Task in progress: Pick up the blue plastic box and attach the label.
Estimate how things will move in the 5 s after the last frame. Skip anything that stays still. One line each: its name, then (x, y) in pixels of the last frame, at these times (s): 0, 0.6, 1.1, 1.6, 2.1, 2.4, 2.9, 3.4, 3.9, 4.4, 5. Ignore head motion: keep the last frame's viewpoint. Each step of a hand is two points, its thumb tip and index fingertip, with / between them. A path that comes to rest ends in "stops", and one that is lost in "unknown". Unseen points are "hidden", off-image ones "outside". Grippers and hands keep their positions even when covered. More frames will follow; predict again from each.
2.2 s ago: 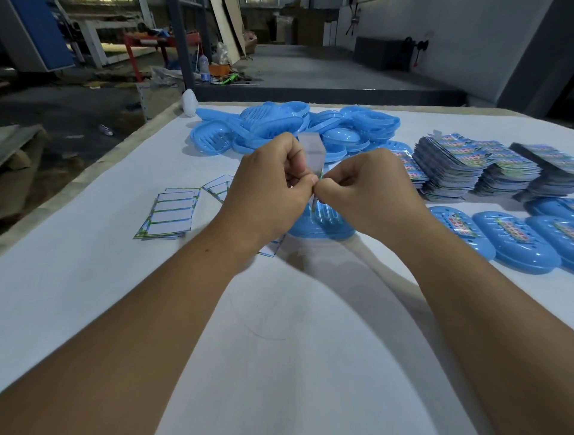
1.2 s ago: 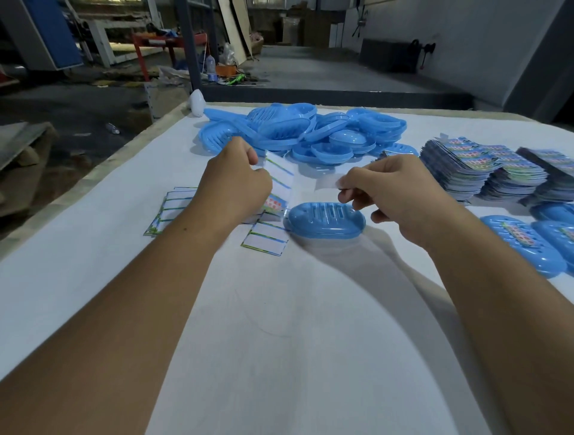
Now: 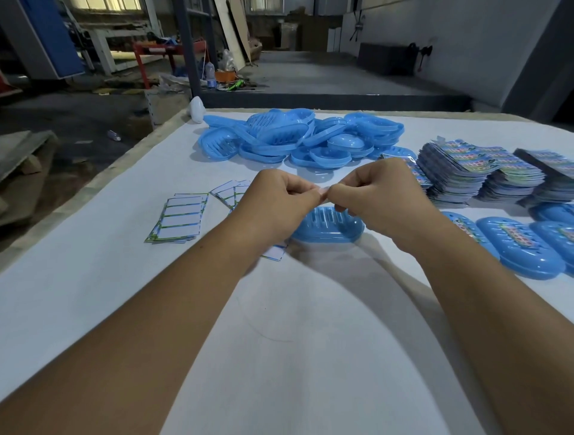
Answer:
blue plastic soap box: (326, 225) (326, 225) (326, 225) (326, 225) (326, 225) (328, 228) (328, 228) (324, 224) (346, 235) (434, 253) (452, 262)
small colorful label: (324, 192) (320, 184) (321, 184) (325, 209) (326, 213) (327, 213) (326, 214) (326, 215) (346, 217) hidden hidden
left hand: (326, 188)/(326, 199) (311, 175)/(310, 184) (309, 178)/(307, 186) (317, 194)/(305, 215) (317, 205)/(305, 222) (318, 206)/(305, 223) (320, 205)/(302, 215) (281, 171)/(274, 176) (281, 179)/(271, 180) (285, 183)/(268, 176) (268, 181)/(263, 188)
right hand: (328, 193)/(335, 205) (331, 181)/(335, 198) (334, 183)/(338, 201) (330, 199)/(353, 215) (329, 205)/(347, 218) (330, 208)/(347, 218) (328, 210)/(351, 223) (350, 189)/(349, 187) (320, 229)/(327, 206) (395, 227)/(410, 214) (412, 217)/(401, 198)

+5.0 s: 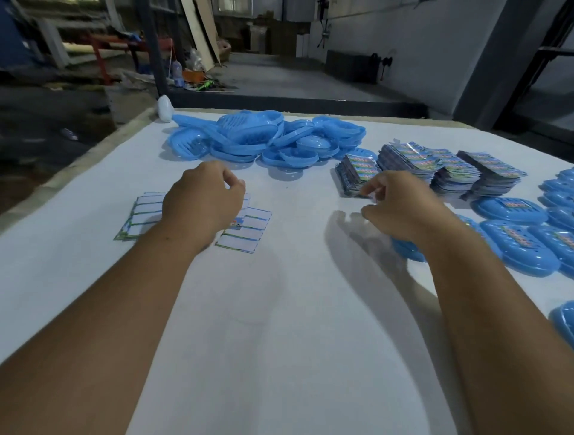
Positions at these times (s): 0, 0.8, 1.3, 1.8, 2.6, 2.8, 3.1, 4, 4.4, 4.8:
blue plastic soap box: (291, 158) (291, 158) (299, 153) (291, 160) (298, 220) stops
mostly empty white label sheet: hidden (235, 218) (235, 218) (235, 218) (235, 218) (235, 218) (228, 202) (272, 169) (279, 165) (283, 166)
small colorful label: hidden hidden hidden hidden hidden hidden hidden (267, 195) (284, 189) (288, 188)
left hand: (238, 178)/(233, 185) (256, 164)/(259, 153) (301, 154)/(297, 149) (260, 148)/(271, 154) (295, 235)/(295, 192) (261, 184)/(250, 178) (245, 209)/(210, 193) (267, 177)/(257, 168) (266, 184)/(259, 166) (274, 190)/(262, 167)
right hand: (370, 210)/(361, 193) (291, 196)/(285, 198) (305, 180)/(298, 183) (283, 181)/(301, 137) (299, 236)/(300, 207) (295, 230)/(298, 204) (291, 213)/(301, 194) (285, 184)/(289, 171) (298, 174)/(298, 159) (299, 172)/(302, 158)

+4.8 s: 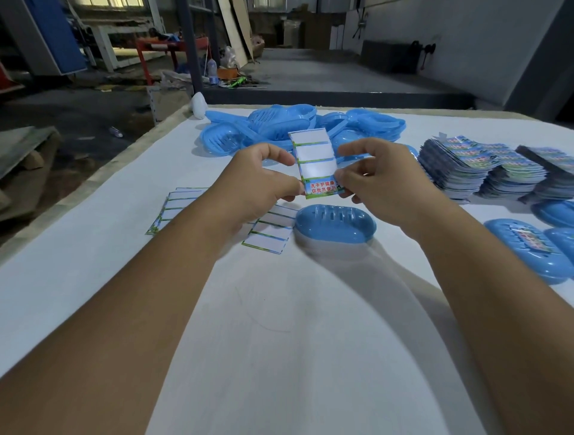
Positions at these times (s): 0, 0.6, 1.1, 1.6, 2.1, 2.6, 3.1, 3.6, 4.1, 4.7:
mostly empty white label sheet: (316, 163) (309, 160) (305, 169) (271, 189) (266, 209) stops
small colorful label: (321, 187) (314, 186) (321, 188) (327, 190) (320, 191) (322, 188) (319, 182) (324, 184) (330, 205) (335, 214)
left hand: (305, 189)/(293, 165) (310, 186)/(298, 165) (284, 183)/(282, 170) (248, 189)/(247, 178) (271, 185)/(265, 190) (325, 184)/(320, 196) (323, 176)/(313, 188) (311, 178)/(304, 194) (320, 198)/(301, 214) (328, 205)/(316, 214)
right hand: (333, 169)/(337, 155) (309, 183)/(324, 200) (328, 182)/(329, 195) (338, 183)/(342, 197) (333, 184)/(338, 201) (326, 182)/(327, 192) (322, 172)/(322, 192) (337, 178)/(340, 195) (338, 200)/(359, 215) (343, 210)/(367, 216)

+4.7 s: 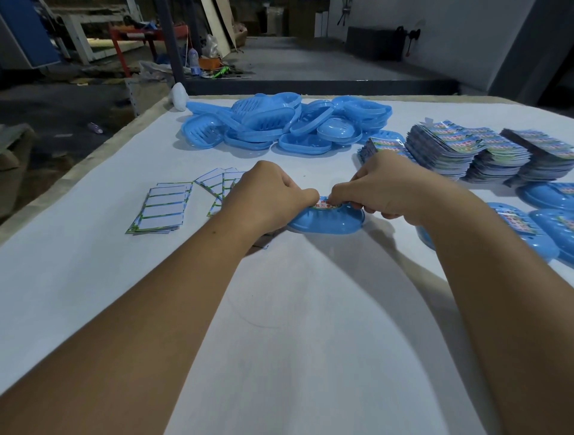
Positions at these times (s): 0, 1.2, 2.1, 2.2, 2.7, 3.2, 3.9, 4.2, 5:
blue plastic soap box: (326, 216) (322, 213) (399, 237) (406, 239) (438, 241) (434, 238) (424, 233) stops
blue plastic soap box: hidden hidden hidden hidden (251, 137) (251, 137) (260, 126) (266, 125) (301, 147)
small colorful label: (323, 204) (438, 218) (438, 218) (438, 218) (438, 218) (438, 218) (438, 218) (438, 218) hidden
left hand: (316, 194)/(304, 205) (292, 161)/(273, 181) (290, 165)/(275, 183) (291, 167)/(277, 182) (293, 168)/(279, 183) (287, 175)/(274, 188) (258, 143)/(264, 124) (268, 135)/(260, 133) (270, 135)/(279, 142)
right hand: (331, 199)/(355, 204) (345, 169)/(361, 178) (358, 216)/(381, 206) (365, 218)/(385, 209) (397, 215)/(390, 194) (316, 186)/(317, 186) (300, 183)/(296, 181) (300, 179)/(296, 176) (300, 170)/(321, 119)

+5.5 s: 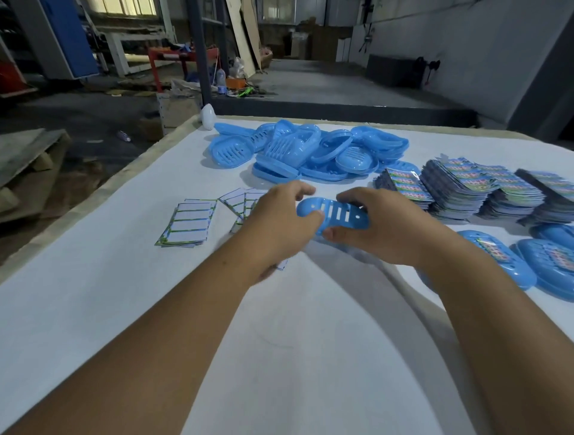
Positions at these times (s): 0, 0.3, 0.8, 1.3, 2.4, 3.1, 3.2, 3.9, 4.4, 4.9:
blue plastic soap box: (333, 216) (333, 229) (333, 235) (332, 235) (328, 238) stops
full colorful label sheet: hidden (404, 181) (404, 181) (405, 177) (329, 206) (337, 211) (337, 212) (344, 229) (344, 229) (337, 227)
small colorful label: hidden hidden hidden hidden (324, 178) (334, 182) (333, 184) (332, 196) (330, 198) (331, 193)
left hand: (319, 207)/(314, 184) (321, 239)/(328, 205) (324, 241)/(326, 209) (332, 228)/(324, 207) (319, 195)/(322, 201) (310, 183)/(311, 198) (310, 185)/(311, 201) (325, 198)/(332, 202) (324, 196)/(327, 205) (316, 191)/(317, 203)
right hand: (323, 230)/(337, 198) (324, 245)/(332, 217) (396, 195)/(405, 170) (432, 191)/(429, 206) (336, 181)/(347, 182) (350, 178)/(366, 179) (349, 178)/(363, 181) (335, 198)/(338, 218) (338, 202)/(338, 218) (336, 191)/(334, 208)

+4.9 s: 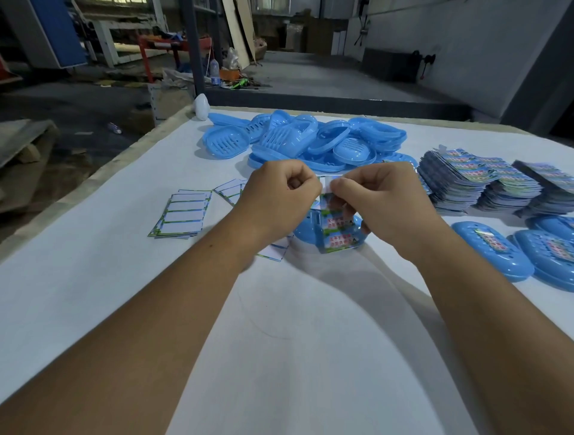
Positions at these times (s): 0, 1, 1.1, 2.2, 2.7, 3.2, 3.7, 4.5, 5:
full colorful label sheet: (335, 218) (258, 234) (268, 247) (268, 247) (268, 247) hidden hidden hidden hidden
small colorful label: (329, 184) (327, 194) (328, 194) (328, 186) (328, 203) (327, 215) (328, 218) (327, 217) (332, 224)
left hand: (314, 181)/(315, 194) (269, 185)/(263, 188) (309, 185)/(308, 195) (312, 180)/(306, 196) (322, 190)/(307, 207) (319, 209)/(306, 224) (318, 209)/(302, 221) (318, 204)/(299, 200) (304, 185)/(292, 186)
right hand: (334, 181)/(332, 199) (341, 189)/(338, 201) (339, 192)/(341, 203) (341, 179)/(342, 196) (334, 189)/(348, 209) (334, 208)/(349, 224) (333, 212)/(347, 226) (330, 210)/(357, 226) (309, 243)/(318, 187)

